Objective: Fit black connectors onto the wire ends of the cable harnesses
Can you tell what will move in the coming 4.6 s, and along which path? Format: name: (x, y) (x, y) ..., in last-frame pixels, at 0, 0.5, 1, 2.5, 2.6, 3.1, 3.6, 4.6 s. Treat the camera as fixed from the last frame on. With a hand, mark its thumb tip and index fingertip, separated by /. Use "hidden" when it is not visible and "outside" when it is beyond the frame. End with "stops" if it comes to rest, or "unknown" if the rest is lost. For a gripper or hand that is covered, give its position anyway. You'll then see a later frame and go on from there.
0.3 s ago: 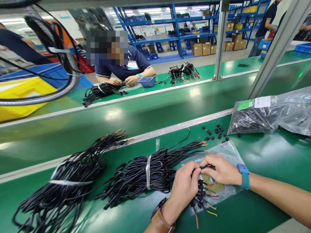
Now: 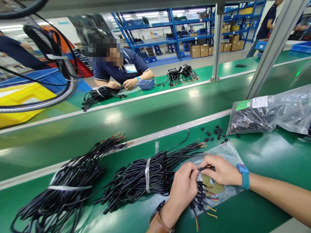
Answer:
black cable with colored wire ends: hidden hidden hidden (205, 169) (204, 171) (204, 174) (205, 174) (198, 163)
left hand: (196, 170)/(197, 176) (195, 171)/(197, 177) (195, 170)/(197, 176) (196, 170)/(198, 169) (197, 172)/(198, 176) (199, 176)/(197, 183) (200, 175)/(198, 181) (194, 168)/(195, 172)
right hand: (203, 171)/(202, 171) (201, 172)/(201, 173) (202, 172)/(199, 165) (218, 139)/(218, 139) (218, 139)/(219, 140) (212, 146)/(214, 146) (209, 157)/(209, 157) (208, 153)/(203, 151)

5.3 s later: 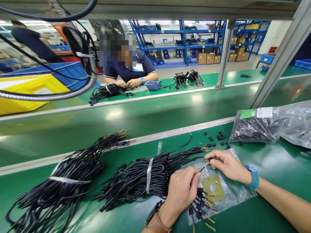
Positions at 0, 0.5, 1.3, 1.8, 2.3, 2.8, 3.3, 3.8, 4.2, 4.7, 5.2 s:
black cable with colored wire ends: (203, 168) (202, 169) (203, 175) (202, 171) (204, 173) stops
small black connector: (210, 160) (210, 161) (204, 175) (204, 171) (202, 173) stops
right hand: (210, 162)/(205, 159) (210, 163)/(205, 162) (206, 177)/(205, 178) (205, 174)/(205, 172) (205, 175)/(205, 177) (204, 176)/(204, 178) (202, 177)/(202, 179) (203, 175)/(202, 176) stops

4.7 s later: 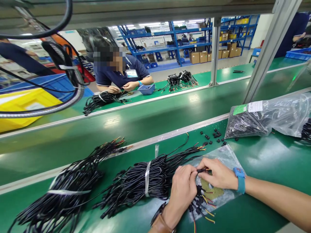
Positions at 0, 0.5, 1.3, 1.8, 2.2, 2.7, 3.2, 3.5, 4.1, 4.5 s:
black cable with colored wire ends: hidden hidden hidden (194, 162) (201, 175) (203, 178) stops
small black connector: hidden hidden hidden hidden (209, 148) (210, 153) (208, 166) (208, 168) stops
left hand: (194, 171)/(196, 178) (194, 171)/(196, 178) (186, 167)/(191, 159) (190, 165)/(192, 164) (195, 175)/(196, 180) (198, 179)/(197, 186) stops
right hand: (201, 175)/(198, 173) (199, 175)/(198, 175) (217, 142)/(217, 143) (213, 146)/(211, 145) (210, 151)/(209, 150) (208, 157)/(207, 156) (208, 169)/(207, 171) (208, 170)/(208, 173) (208, 172)/(207, 174) (208, 174)/(208, 175)

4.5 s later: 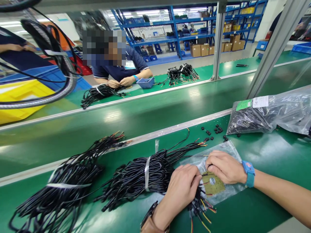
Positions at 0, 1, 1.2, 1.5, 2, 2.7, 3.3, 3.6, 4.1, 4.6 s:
black cable with colored wire ends: (204, 175) (203, 174) (204, 173) (204, 173) (199, 163) stops
small black connector: (209, 166) (208, 165) (209, 163) (209, 161) (210, 148) (208, 153) (209, 155) (209, 155) (209, 155) (206, 159)
left hand: (198, 176)/(197, 182) (200, 173)/(195, 185) (201, 173)/(195, 185) (201, 174)/(195, 184) (194, 168)/(194, 178) (193, 168)/(194, 177) (192, 167)/(194, 177) (193, 167)/(194, 176) (192, 167)/(194, 176) (197, 169)/(198, 168)
right hand: (209, 170)/(209, 171) (208, 169)/(208, 170) (208, 166)/(208, 167) (208, 164)/(207, 165) (210, 150)/(207, 148) (209, 153)/(205, 153) (210, 153)/(205, 155) (210, 153)/(206, 155) (210, 153)/(206, 155) (205, 161)/(203, 158)

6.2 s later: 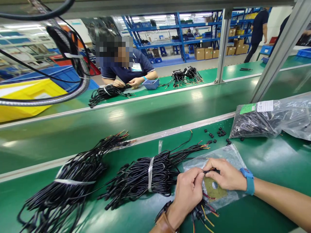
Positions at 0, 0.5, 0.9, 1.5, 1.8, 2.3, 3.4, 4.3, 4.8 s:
black cable with colored wire ends: (208, 171) (201, 169) (206, 169) (207, 171) (206, 168) (206, 170) hidden hidden hidden
black cable with colored wire ends: hidden hidden hidden hidden hidden hidden hidden (197, 161) (205, 179)
left hand: (202, 173)/(203, 183) (201, 170)/(203, 173) (200, 171)/(201, 178) (200, 171)/(200, 178) (199, 170)/(201, 173) (197, 171)/(199, 177) (198, 174)/(199, 182) (192, 164)/(192, 166) (198, 176)/(198, 183)
right hand: (206, 173)/(206, 176) (206, 171)/(204, 170) (206, 171)/(206, 173) (204, 172)/(204, 176) (205, 171)/(204, 170) (205, 173)/(204, 174) (217, 143)/(213, 139) (218, 144)/(211, 143) (217, 144)/(212, 142)

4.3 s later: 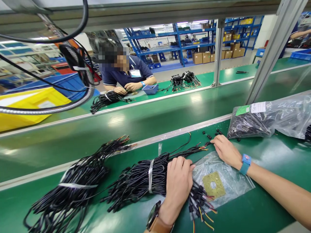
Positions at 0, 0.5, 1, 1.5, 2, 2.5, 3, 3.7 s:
black cable with colored wire ends: (195, 162) (204, 179) (204, 177) (204, 179) (206, 183) (206, 182) (205, 178) (202, 163)
small black connector: hidden (211, 143) (209, 146) (209, 148) (209, 148) (209, 148) stops
left hand: (190, 165)/(191, 167) (197, 177)/(197, 184) (196, 177)/(196, 184) (198, 177)/(193, 184) (200, 180)/(198, 185) (200, 180)/(197, 186) (202, 179)/(196, 187) (196, 168)/(197, 174)
right hand: (216, 145)/(209, 144) (215, 145)/(210, 144) (212, 149)/(207, 147) (211, 151)/(207, 150) (211, 151)/(207, 150) (211, 151)/(207, 150) (210, 152)/(207, 151) (211, 148)/(207, 149)

